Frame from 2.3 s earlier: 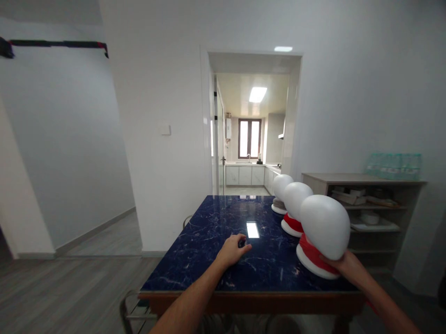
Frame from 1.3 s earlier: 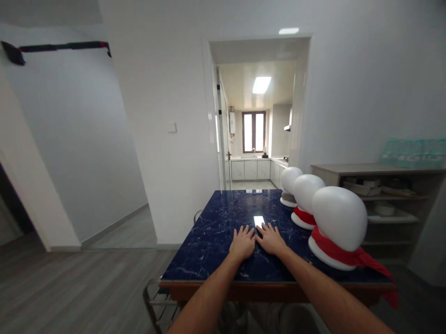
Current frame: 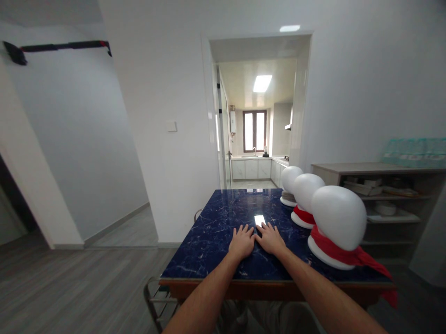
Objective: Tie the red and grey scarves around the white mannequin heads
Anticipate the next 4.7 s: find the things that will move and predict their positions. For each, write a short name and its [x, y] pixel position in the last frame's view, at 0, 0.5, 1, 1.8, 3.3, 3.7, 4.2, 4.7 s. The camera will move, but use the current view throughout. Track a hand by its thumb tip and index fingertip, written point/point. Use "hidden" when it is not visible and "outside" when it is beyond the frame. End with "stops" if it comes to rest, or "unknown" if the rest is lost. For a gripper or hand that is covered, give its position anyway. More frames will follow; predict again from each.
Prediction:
white mannequin head: [338, 222] [338, 222] [338, 222] [338, 222] [333, 222] [327, 219] [266, 192] [243, 198]
light red scarf: [337, 251] [337, 251] [337, 251] [337, 251] [331, 249] [324, 246] [265, 215] [244, 218]
left hand: [254, 235]/[253, 228] [254, 235]/[254, 228] [255, 235]/[254, 228] [255, 235]/[253, 228] [256, 236]/[254, 228] [257, 235]/[254, 228] [252, 235]/[248, 224] [249, 234]/[241, 223]
right hand: [255, 234]/[256, 226] [255, 234]/[256, 226] [255, 234]/[256, 226] [257, 233]/[257, 225] [318, 208]/[332, 189] [311, 206]/[328, 185] [257, 186]/[268, 168] [232, 192]/[241, 177]

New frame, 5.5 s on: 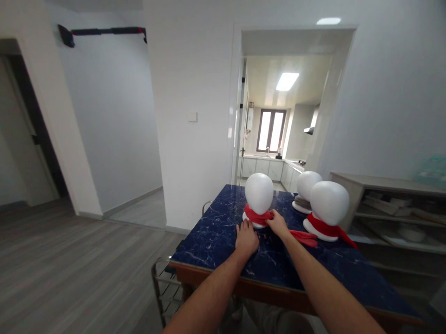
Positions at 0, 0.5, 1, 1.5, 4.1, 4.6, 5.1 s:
white mannequin head: [259, 197] [259, 197] [259, 197] [259, 197] [230, 180] stops
light red scarf: [261, 218] [266, 233] [286, 256] [337, 275] [271, 258] stops
left hand: [255, 232]/[250, 220] [256, 233]/[251, 220] [252, 235]/[250, 226] [243, 257]/[250, 243] [230, 194]/[222, 190] [232, 206]/[228, 205] [239, 209]/[238, 206]
right hand: [268, 219]/[267, 216] [278, 242]/[276, 241] [317, 282]/[314, 279] [409, 254]/[406, 251] [281, 224]/[281, 221] [294, 209]/[294, 205] [317, 194]/[338, 183]

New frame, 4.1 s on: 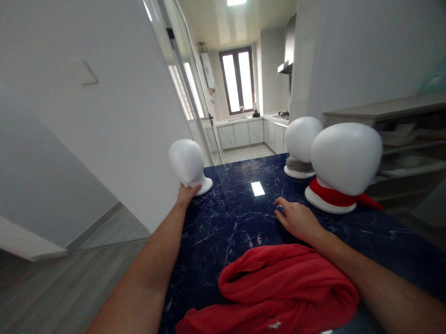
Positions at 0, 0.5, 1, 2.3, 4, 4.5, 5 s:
white mannequin head: [344, 163] [344, 163] [337, 168] [243, 178] [240, 182] stops
deep red scarf: [336, 196] [336, 196] [335, 197] [254, 203] hidden hidden outside
left hand: [200, 185]/[187, 182] [203, 204]/[199, 203] [210, 210]/[209, 205] [234, 230]/[232, 210] [234, 231]/[233, 209] [224, 230]/[226, 219] [198, 232]/[203, 231]
right hand: [277, 211]/[275, 205] [294, 192]/[293, 183] [325, 154]/[356, 125] [261, 207]/[259, 199] unknown

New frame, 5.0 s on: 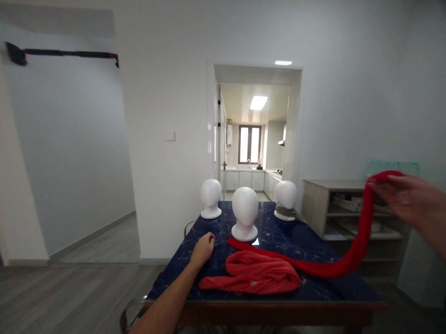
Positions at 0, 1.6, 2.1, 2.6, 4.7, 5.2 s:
white mannequin head: [245, 212] [244, 210] [200, 207] stops
white mannequin head: [286, 198] [286, 198] [286, 198] [286, 198] [287, 197] [272, 202]
deep red scarf: [334, 268] [271, 253] stops
left hand: [213, 239]/[215, 240] [248, 229]/[238, 219] [205, 224]/[196, 217] [206, 232]/[195, 226] [232, 227]/[237, 241] [232, 226]/[236, 238]
right hand: [383, 176]/[381, 179] [298, 231]/[300, 232] [298, 231]/[301, 228] [298, 231]/[300, 228] [282, 207]/[294, 205] unknown

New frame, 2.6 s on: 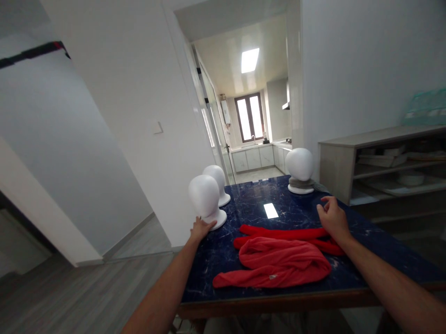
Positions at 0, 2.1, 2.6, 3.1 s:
white mannequin head: [300, 168] [299, 167] [282, 176] [258, 190]
grey scarf: [301, 184] [298, 183] [295, 191] [291, 204]
left hand: [215, 222]/[203, 217] [239, 214]/[248, 227] [239, 213]/[247, 223] [255, 225]/[244, 208]
right hand: [318, 205]/[320, 200] [295, 180]/[309, 174] unknown

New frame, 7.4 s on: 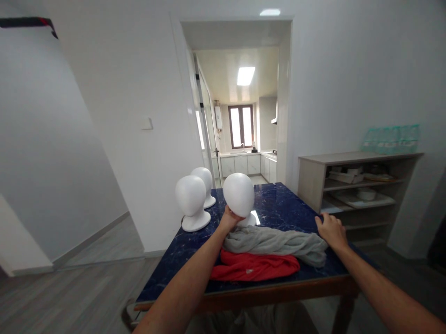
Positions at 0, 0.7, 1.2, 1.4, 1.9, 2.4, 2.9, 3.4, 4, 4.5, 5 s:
white mannequin head: [240, 198] [175, 215] [171, 231] stops
light red scarf: [256, 268] [256, 268] [256, 268] [256, 268] [270, 266] [251, 240] [243, 215] [232, 210] stops
deep red scarf: [225, 254] [225, 254] [225, 254] [225, 254] [225, 254] [267, 212] [220, 217] stops
grey scarf: [277, 244] [277, 244] [277, 244] [277, 244] [284, 243] [269, 208] [218, 203] stops
left hand: [248, 216]/[236, 200] [183, 238]/[178, 221] [175, 254]/[173, 243] [159, 271]/[154, 262] [257, 284]/[269, 247] [256, 216]/[258, 208] [245, 207]/[245, 203] [243, 234]/[240, 229] [237, 241]/[238, 236] [231, 236]/[229, 235] [231, 237]/[231, 235]
right hand: [317, 217]/[321, 216] [313, 220]/[318, 218] [313, 220]/[319, 218] [314, 220]/[319, 218] [314, 220]/[318, 217] [312, 222]/[317, 218] [311, 223]/[317, 220] [311, 221]/[315, 219] [281, 227]/[284, 220] stops

